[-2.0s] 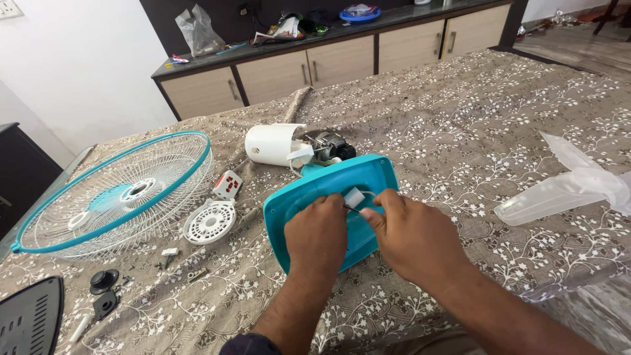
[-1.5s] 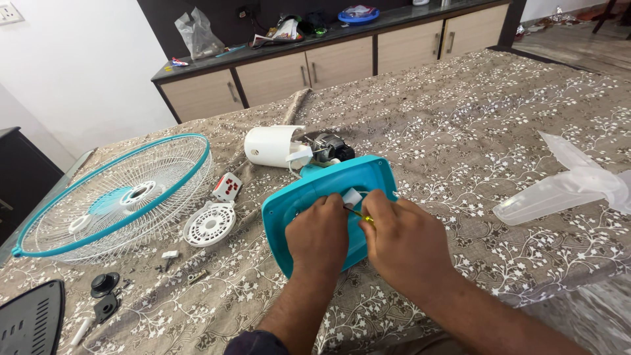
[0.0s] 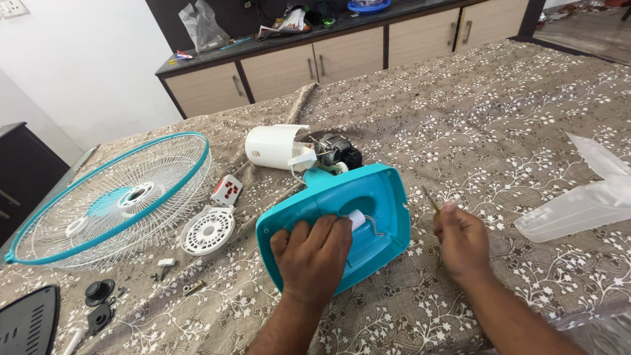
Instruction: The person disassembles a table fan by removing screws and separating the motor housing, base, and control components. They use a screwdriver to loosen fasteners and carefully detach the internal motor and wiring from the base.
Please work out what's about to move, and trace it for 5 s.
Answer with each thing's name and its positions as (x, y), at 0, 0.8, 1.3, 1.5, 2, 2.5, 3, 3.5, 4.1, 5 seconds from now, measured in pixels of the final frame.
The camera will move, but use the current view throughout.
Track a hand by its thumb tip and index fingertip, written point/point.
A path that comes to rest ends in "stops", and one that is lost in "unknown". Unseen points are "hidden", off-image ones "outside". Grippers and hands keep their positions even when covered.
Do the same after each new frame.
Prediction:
teal fan base: (337, 227) (332, 225) (332, 222) (331, 227) (333, 236) (338, 236) (338, 237) (337, 236) (337, 234) (329, 240)
yellow screwdriver: (436, 206) (367, 235) (371, 253) (368, 277) (348, 316) (349, 277) (346, 277) (344, 274) (345, 245) (317, 272)
white cylindrical capacitor: (356, 219) (351, 231) (357, 242) (352, 258) (323, 295) (211, 302) (249, 263) stops
left hand: (346, 224)/(343, 224) (343, 228)/(343, 220) (352, 225)/(340, 228) (348, 240)/(336, 241) (316, 286)/(304, 293) (192, 301)/(186, 307) (216, 268)/(212, 269) (182, 274)/(167, 269) (300, 261)/(274, 239) (287, 243)/(270, 217)
right hand: (446, 205)/(436, 231) (359, 245)/(361, 229) (359, 256)/(367, 245) (352, 269)/(363, 260) (331, 312)/(345, 295) (333, 282)/(348, 272) (333, 283)/(350, 274) (339, 283)/(349, 273) (351, 259)/(350, 245) (323, 275)/(312, 289)

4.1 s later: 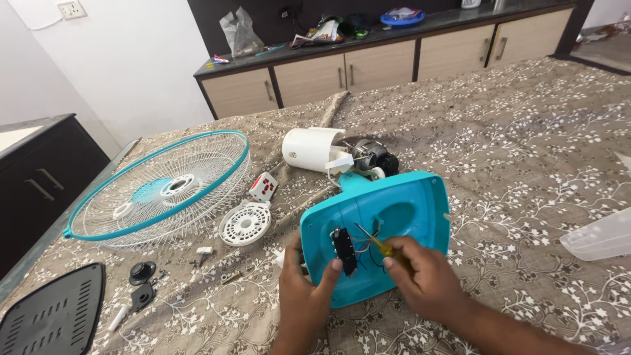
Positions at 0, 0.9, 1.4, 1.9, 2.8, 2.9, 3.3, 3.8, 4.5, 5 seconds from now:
yellow screwdriver: (382, 248) (355, 271) (354, 266) (366, 256) (384, 259) (386, 262) (384, 269) (367, 271) (366, 277) (361, 282)
left hand: (340, 259)/(312, 236) (329, 240)/(313, 215) (329, 240)/(313, 216) (338, 239)/(322, 217) (351, 245)/(323, 206) (351, 250)/(306, 210) (361, 259)/(366, 245) (354, 241)/(345, 250) (352, 254)/(349, 254) (349, 271)/(350, 264)
right hand: (388, 262)/(385, 248) (363, 274)/(350, 287) (361, 272)/(349, 287) (376, 255)/(373, 270) (378, 269)/(383, 254) (376, 267)/(387, 252) (368, 271)/(385, 259) (371, 301)/(381, 283) (362, 311)/(383, 293) (368, 299)/(380, 286)

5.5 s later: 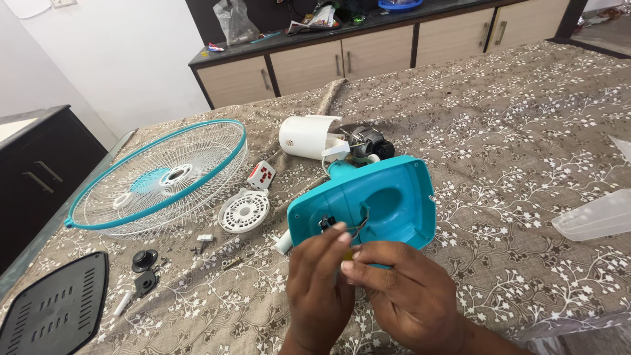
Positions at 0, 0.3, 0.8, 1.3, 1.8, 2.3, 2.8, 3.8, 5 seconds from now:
yellow screwdriver: (347, 255) (340, 252) (341, 243) (341, 234) (405, 222) (468, 213) (455, 228) stops
left hand: (350, 258)/(342, 243) (341, 253)/(335, 249) (342, 253)/(335, 244) (350, 255)/(345, 238) (324, 233)/(321, 220) (335, 220)/(331, 213) (335, 216)/(320, 226) (336, 218)/(321, 225) (209, 273)/(203, 272)
right hand: (361, 276)/(349, 266) (342, 289)/(347, 273) (364, 283)/(340, 280) (363, 272)/(345, 270) (419, 243)/(424, 234) (442, 202)/(453, 189) (421, 219)/(433, 208) (426, 217)/(436, 211) (418, 225)/(439, 205)

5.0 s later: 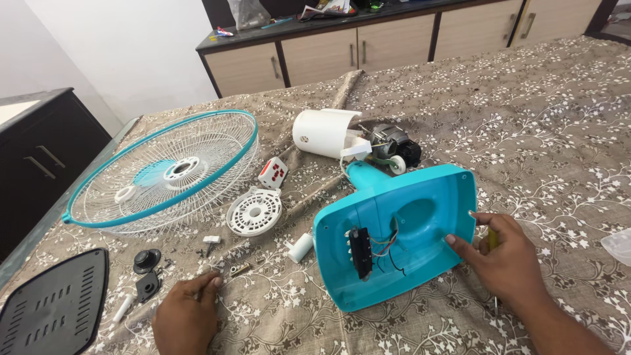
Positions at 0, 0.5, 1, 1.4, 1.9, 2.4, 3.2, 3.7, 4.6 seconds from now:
teal fan base: (395, 236) (396, 233) (400, 234) (391, 238) (393, 241) (394, 245) (381, 242) stops
black push-button switch assembly: (361, 252) (361, 252) (369, 249) (447, 217) (413, 228) (435, 250) (400, 296) (384, 290) (380, 303)
left hand: (218, 281)/(211, 278) (256, 271)/(237, 255) (357, 271)/(344, 247) (335, 267)/(329, 239) (344, 276)/(341, 255) (347, 279)/(341, 259) (330, 280)/(297, 271) (394, 314)/(373, 288) (388, 321)/(377, 297)
right hand: (450, 241)/(473, 220) (450, 234)/(491, 210) (357, 262)/(370, 222) (440, 232)/(465, 214) (410, 249)/(414, 231) (440, 279)/(427, 231) (404, 320)/(407, 295) (413, 317)/(399, 301) (419, 261)/(416, 273)

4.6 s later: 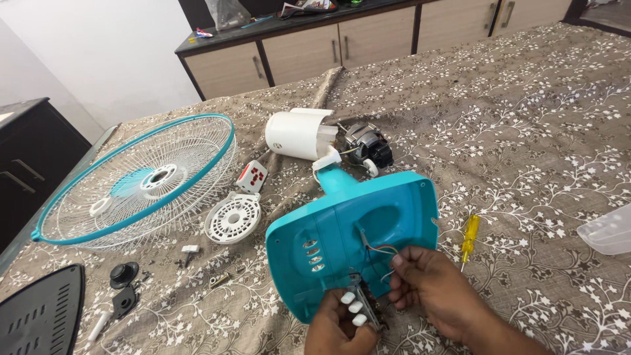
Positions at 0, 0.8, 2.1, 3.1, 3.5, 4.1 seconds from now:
teal fan base: (352, 244) (352, 244) (352, 244) (352, 244) (367, 253) (423, 300)
black push-button switch assembly: (360, 304) (370, 300) (370, 297) (182, 295) stops
left hand: (369, 320)/(359, 297) (378, 319)/(371, 298) (376, 319)/(366, 304) (192, 304)/(155, 292) (325, 319)/(291, 265) outside/(361, 306)
right hand: (397, 258)/(395, 271) (387, 249)/(381, 260) (406, 247)/(406, 272) (386, 285)/(398, 275) (408, 263)/(443, 223) (473, 266)/(473, 251)

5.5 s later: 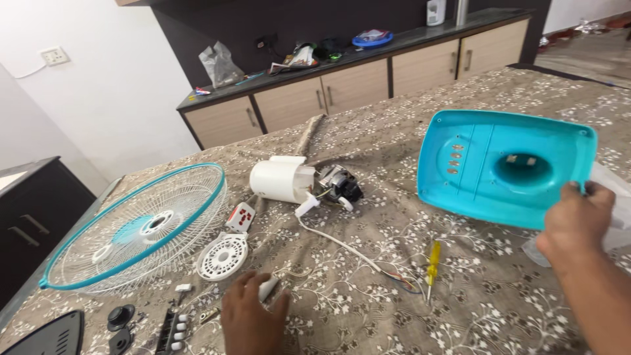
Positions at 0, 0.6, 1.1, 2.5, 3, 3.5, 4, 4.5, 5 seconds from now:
teal fan base: (506, 168) (479, 160) stops
fan motor with white bracket and cable: (340, 185) (340, 185) (335, 182) (338, 182) (329, 199) (322, 264) stops
left hand: (286, 295)/(266, 274) (280, 303)/(257, 276) (278, 300)/(257, 277) (282, 301)/(259, 274) (280, 298)/(259, 274) (258, 293)/(243, 284) (265, 297)/(241, 282) (270, 298)/(244, 281) (270, 299)/(252, 280)
right hand: (569, 184)/(582, 180) (387, 241)/(393, 228) (392, 252)/(396, 258) (354, 203)/(371, 200) (363, 198)/(362, 204) (364, 228)/(364, 241) (374, 250)/(379, 236) (363, 276)/(373, 275) (363, 287)/(382, 293)

